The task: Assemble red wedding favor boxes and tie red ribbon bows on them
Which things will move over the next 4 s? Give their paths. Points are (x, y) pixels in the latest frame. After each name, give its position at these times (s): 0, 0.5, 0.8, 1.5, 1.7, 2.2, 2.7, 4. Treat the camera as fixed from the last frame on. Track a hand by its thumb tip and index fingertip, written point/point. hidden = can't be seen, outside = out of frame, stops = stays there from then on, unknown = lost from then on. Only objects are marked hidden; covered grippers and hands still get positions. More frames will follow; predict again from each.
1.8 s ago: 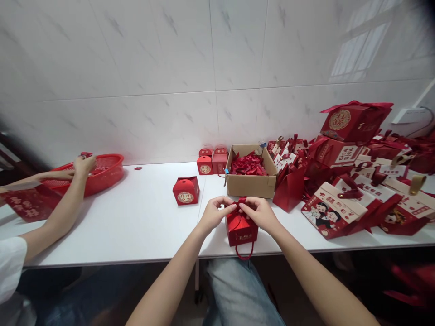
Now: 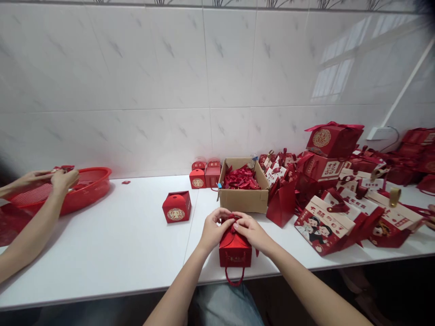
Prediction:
left hand: (232, 219)/(230, 216) (232, 227)/(235, 226) (230, 227)/(234, 226) (230, 229)/(236, 228) (230, 228)/(237, 229) (232, 228)/(237, 229) (229, 227)/(236, 229) (238, 228)/(234, 233)
right hand: (233, 224)/(232, 233) (234, 222)/(232, 230) (242, 222)/(240, 221) (250, 226)/(247, 225) (252, 221)/(242, 217) (247, 228)/(242, 227) (247, 229)/(238, 231) (244, 236)/(248, 230)

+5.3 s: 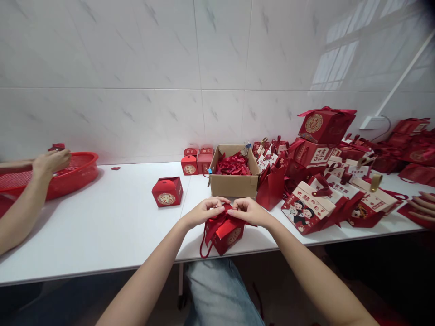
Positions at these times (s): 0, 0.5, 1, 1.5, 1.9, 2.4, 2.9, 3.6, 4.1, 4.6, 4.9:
left hand: (226, 208)/(219, 216) (227, 206)/(221, 215) (226, 202)/(232, 206) (226, 203)/(221, 210) (231, 209)/(216, 212) (231, 214)/(215, 214) (230, 213)/(219, 214) (231, 219)/(218, 222) (227, 213)/(214, 220) stops
right hand: (228, 212)/(238, 216) (225, 209)/(236, 212) (226, 210)/(236, 211) (229, 201)/(238, 211) (229, 202)/(238, 212) (231, 200)/(241, 208) (227, 202)/(241, 206) (233, 208)/(247, 214) (235, 210)/(248, 217) (237, 208)/(244, 217) (240, 209)/(245, 218)

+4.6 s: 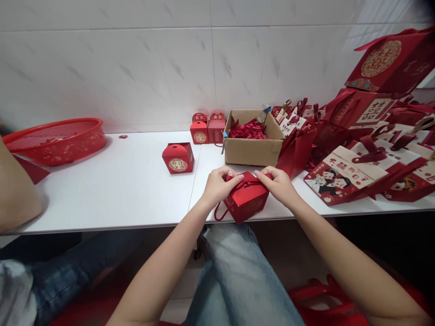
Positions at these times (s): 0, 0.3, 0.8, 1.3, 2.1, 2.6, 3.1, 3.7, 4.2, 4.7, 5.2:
red hexagonal gift box with ribbon and cord handles: (245, 197) (246, 196) (242, 195) (242, 198) (242, 198) (242, 196) (239, 196) (237, 195) (238, 196) (242, 190) (246, 187)
left hand: (244, 176)/(230, 182) (242, 175)/(231, 182) (236, 175)/(226, 182) (246, 177)/(241, 177) (249, 177)/(243, 182) (248, 175)/(244, 177) (223, 178)/(217, 193) (232, 191)/(228, 205) (229, 200)/(221, 210) (214, 179)/(213, 187) (240, 168)/(237, 173)
right hand: (256, 172)/(264, 182) (260, 173)/(265, 183) (259, 175)/(267, 187) (248, 163)/(254, 169) (257, 184)/(263, 191) (264, 196)/(270, 201) (229, 172)/(235, 169) (227, 172)/(232, 175) (229, 170)/(234, 174) (266, 141)/(257, 149) (261, 171)/(255, 161)

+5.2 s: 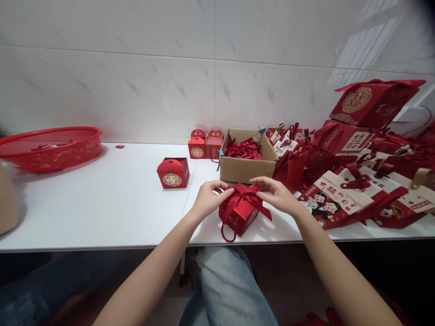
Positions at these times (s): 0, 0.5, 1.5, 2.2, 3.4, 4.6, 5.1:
red hexagonal gift box with ribbon and cord handles: (240, 210) (240, 210) (237, 214) (237, 212) (238, 214) (392, 60) (396, 55)
left hand: (235, 189)/(232, 194) (237, 188)/(230, 183) (227, 190)/(227, 177) (230, 189)/(222, 182) (237, 186)/(227, 185) (198, 210)/(193, 197) (198, 210)/(193, 198)
right hand: (256, 193)/(250, 182) (253, 193)/(245, 186) (239, 196)/(238, 198) (239, 195)/(239, 196) (245, 198)/(239, 189) (368, 73)/outside (366, 80)/outside

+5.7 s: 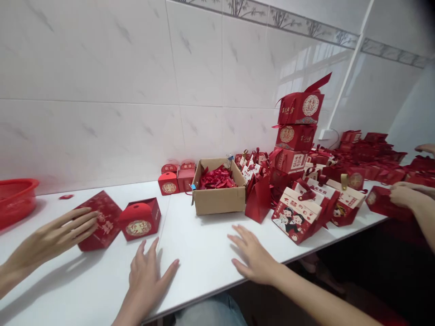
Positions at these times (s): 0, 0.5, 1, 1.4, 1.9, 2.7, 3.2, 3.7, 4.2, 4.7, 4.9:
small red favor box with gold emblem: (140, 220) (140, 220) (170, 214) (179, 205) stops
red floral triangular favor box: (101, 222) (101, 222) (101, 222) (101, 222) (99, 226) (197, 228) (208, 222) (208, 237) (210, 239) stops
left hand: (173, 258)/(157, 240) (150, 235)/(114, 232) (180, 216)/(149, 202) (156, 212)/(128, 202) (102, 217)/(72, 224) (196, 235)/(201, 210) (207, 252)/(201, 223) (189, 246)/(190, 242) (195, 247)/(193, 247) unknown
right hand: (239, 257)/(232, 234) (237, 264)/(232, 251) (237, 261)/(232, 252) (238, 259)/(231, 253) (239, 260)/(232, 254) (196, 227)/(197, 192) (213, 224)/(209, 189) (198, 243)/(209, 202) (198, 249)/(214, 211) unknown

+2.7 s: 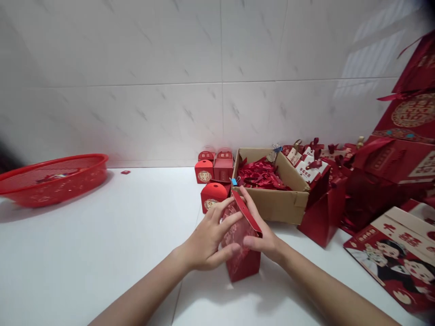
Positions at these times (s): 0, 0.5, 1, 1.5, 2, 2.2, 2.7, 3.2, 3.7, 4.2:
red floral triangular favor box: (241, 239) (261, 239) (261, 263) (264, 268) (262, 262) (261, 260) (249, 233) (247, 238) (248, 240) (255, 244)
left hand: (238, 247)/(247, 215) (262, 292)/(250, 238) (239, 285)/(234, 263) (246, 282)/(239, 273) unknown
right hand: (243, 243)/(241, 188) (276, 253)/(263, 188) (243, 264)/(259, 206) (245, 276)/(273, 225) unknown

